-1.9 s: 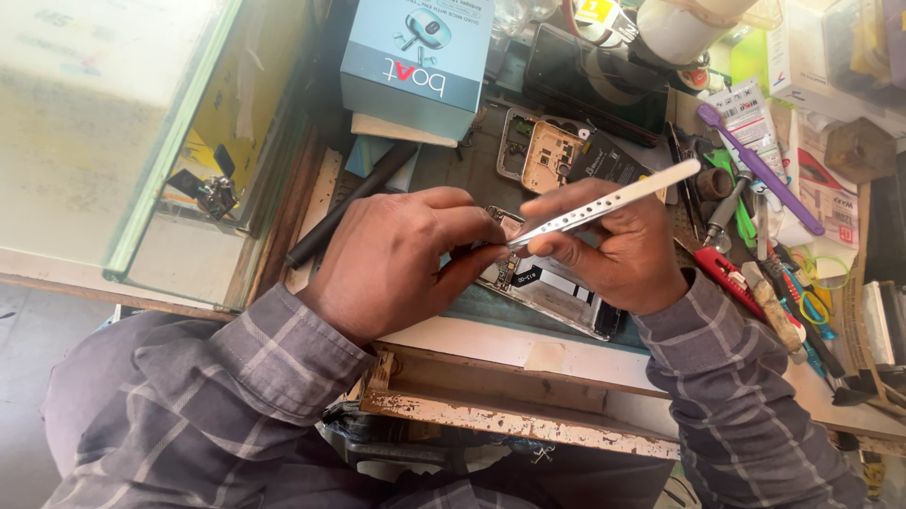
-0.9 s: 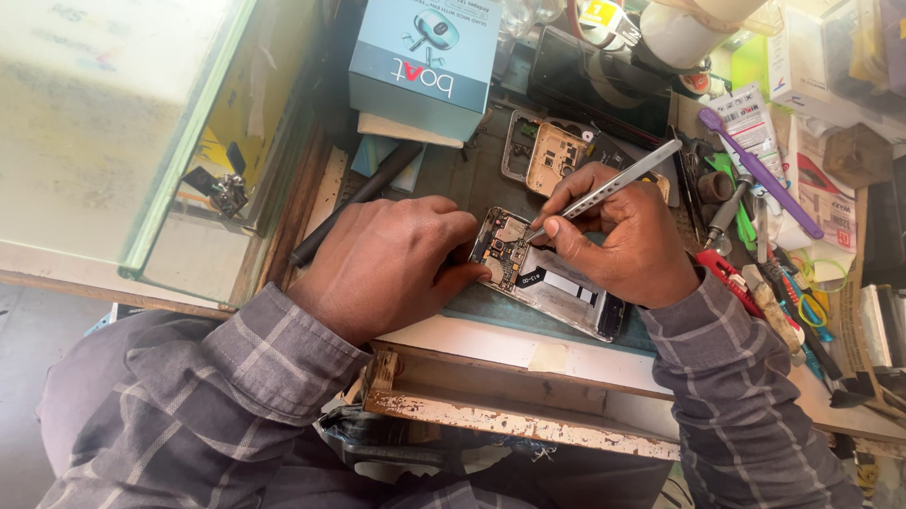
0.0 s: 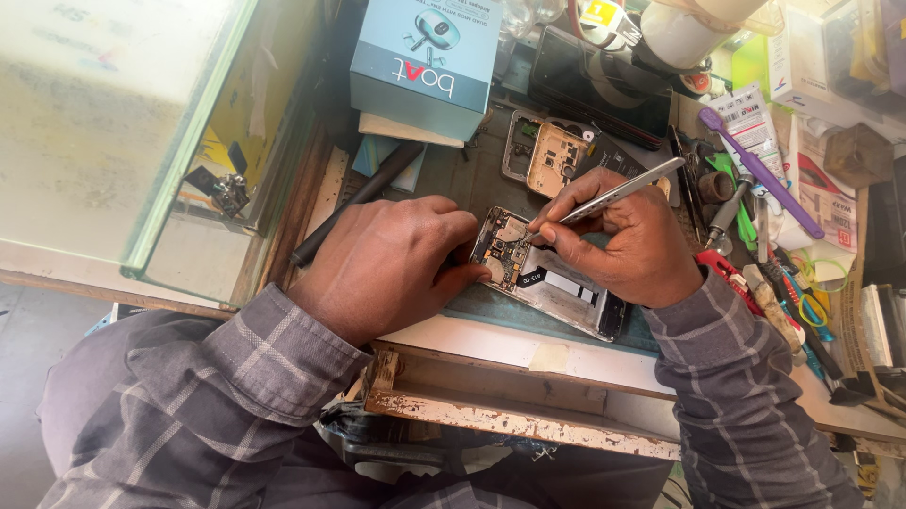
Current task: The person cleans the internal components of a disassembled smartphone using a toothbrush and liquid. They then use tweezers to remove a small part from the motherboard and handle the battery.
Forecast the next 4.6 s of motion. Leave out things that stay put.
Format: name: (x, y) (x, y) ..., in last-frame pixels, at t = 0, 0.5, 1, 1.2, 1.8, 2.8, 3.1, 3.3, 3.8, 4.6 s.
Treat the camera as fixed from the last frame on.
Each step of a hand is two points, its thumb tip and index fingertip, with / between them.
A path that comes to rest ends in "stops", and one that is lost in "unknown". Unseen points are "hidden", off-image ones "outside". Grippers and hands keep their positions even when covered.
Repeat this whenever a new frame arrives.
right hand: (554, 231)/(557, 215) (548, 241)/(549, 220) (548, 237)/(551, 225) (551, 232)/(551, 223) (551, 232)/(554, 218) (550, 234)/(554, 221) (549, 230)/(553, 222) (549, 231)/(552, 222) (551, 230)/(555, 224) (548, 241)/(540, 223)

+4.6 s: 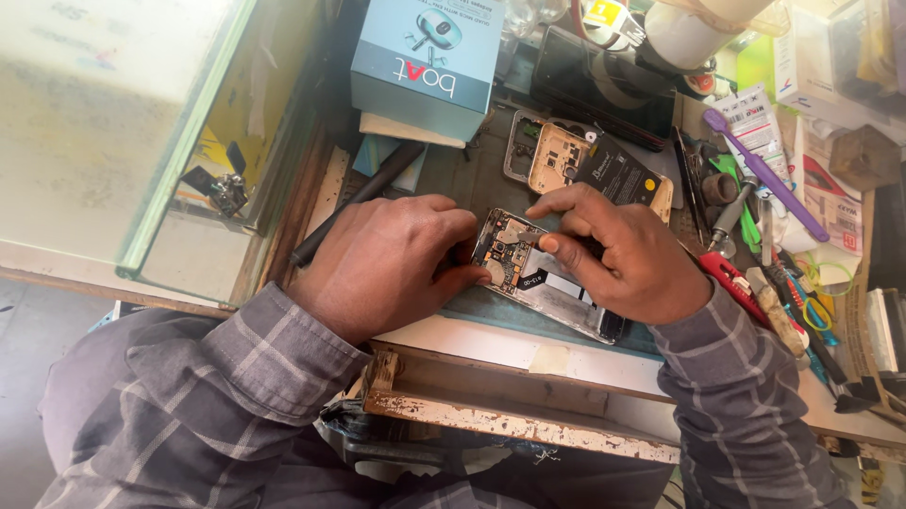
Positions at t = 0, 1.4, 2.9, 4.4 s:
right hand: (550, 242)/(543, 224) (537, 255)/(534, 247) (535, 255)/(541, 246) (556, 245)/(530, 237)

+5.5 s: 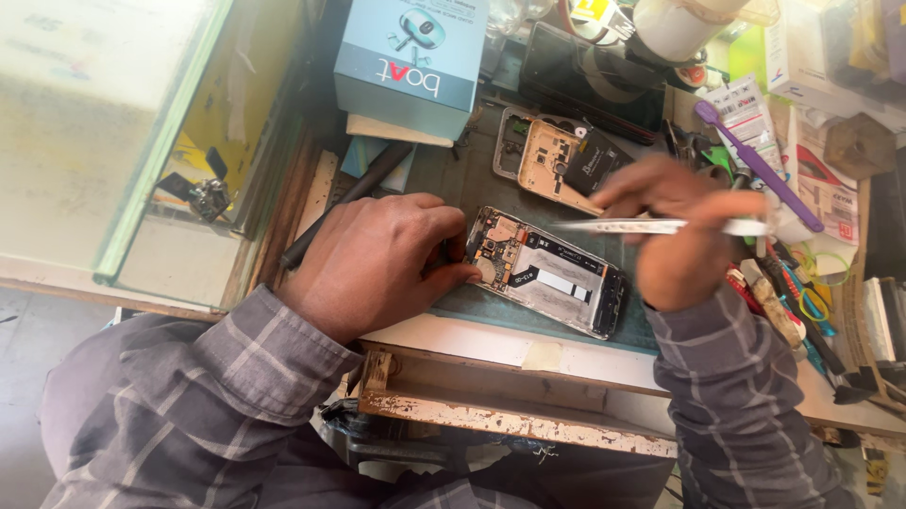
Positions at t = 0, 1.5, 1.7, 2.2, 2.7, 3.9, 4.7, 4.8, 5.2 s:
silver metal tweezers: (658, 226) (600, 254) (601, 254) (598, 253) (593, 250) (596, 249) (608, 245) stops
right hand: (737, 202)/(601, 203) (536, 252)/(531, 233) (538, 251)/(533, 232) (535, 249)/(530, 231) (532, 249)/(527, 233) (533, 247)/(529, 232) (544, 240)/(539, 230) stops

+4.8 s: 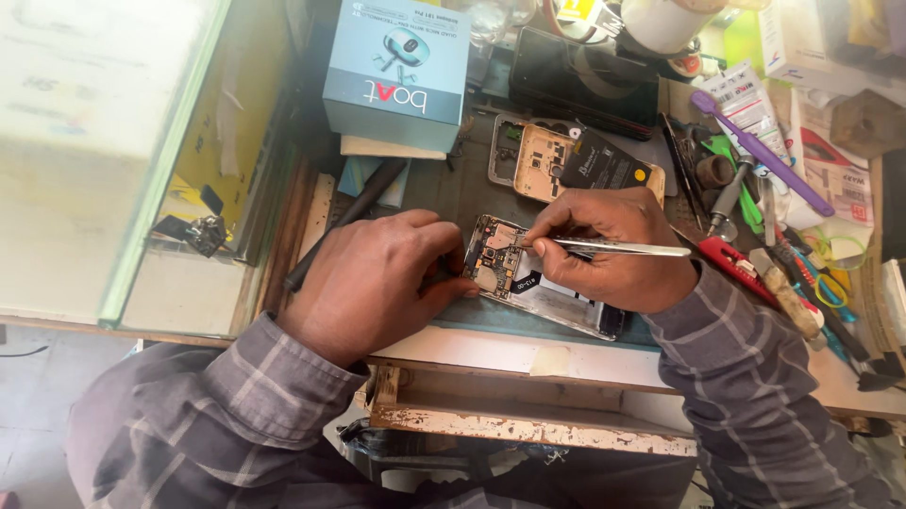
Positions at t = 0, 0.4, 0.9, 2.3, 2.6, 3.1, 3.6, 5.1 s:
left hand: (469, 290)/(447, 263) (469, 291)/(448, 264) (470, 291)/(446, 267) (469, 294)/(475, 232) stops

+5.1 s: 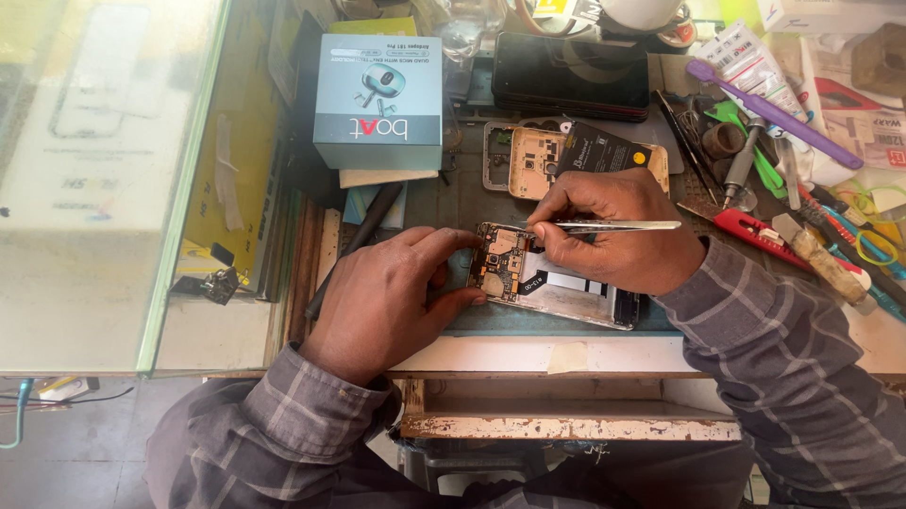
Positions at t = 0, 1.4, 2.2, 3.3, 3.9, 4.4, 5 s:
silver metal tweezers: (604, 225) (606, 227) (605, 231) (576, 253) (679, 157) (656, 142) (584, 212)
black phone battery: (604, 153) (604, 153) (604, 153) (604, 153) (601, 160) (601, 154) (511, 222)
left hand: (477, 300)/(473, 243) (477, 301)/(475, 244) (478, 300)/(474, 243) (478, 300)/(473, 244) (476, 296)/(473, 240) (475, 297)/(473, 238) (479, 251)/(472, 243)
right hand: (537, 235)/(540, 223) (538, 235)/(541, 222) (538, 239)/(539, 227) (515, 269)/(513, 236) (609, 188)/(632, 130) (600, 190)/(633, 138) (513, 274)/(557, 223)

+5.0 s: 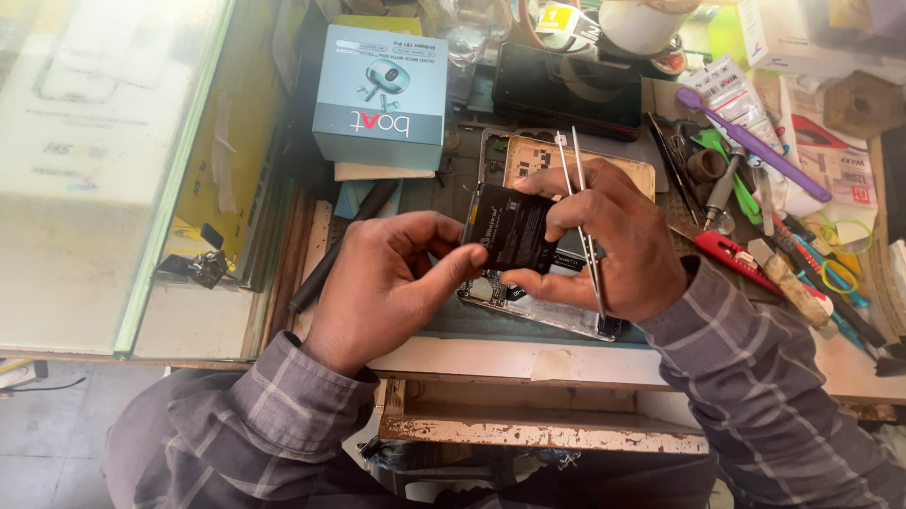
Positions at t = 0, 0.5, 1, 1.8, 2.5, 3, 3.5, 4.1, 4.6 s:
silver metal tweezers: (583, 223) (585, 228) (596, 206) (580, 217) (569, 210) (572, 215) (572, 220) stops
black phone battery: (511, 229) (496, 242) (498, 200) (503, 191) stops
left hand: (478, 255)/(470, 247) (448, 216)/(458, 230) (470, 236)/(473, 247) (464, 241)/(465, 192) (462, 240)/(462, 191) (463, 243)/(460, 196) (463, 242)/(461, 196) (464, 243)/(461, 199) (462, 244)/(461, 204)
right hand: (510, 279)/(557, 232) (532, 254)/(563, 243) (536, 216)/(567, 212) (521, 221)/(557, 223) (513, 255)/(558, 221) (515, 256)/(561, 223) (516, 256)/(566, 227) stops

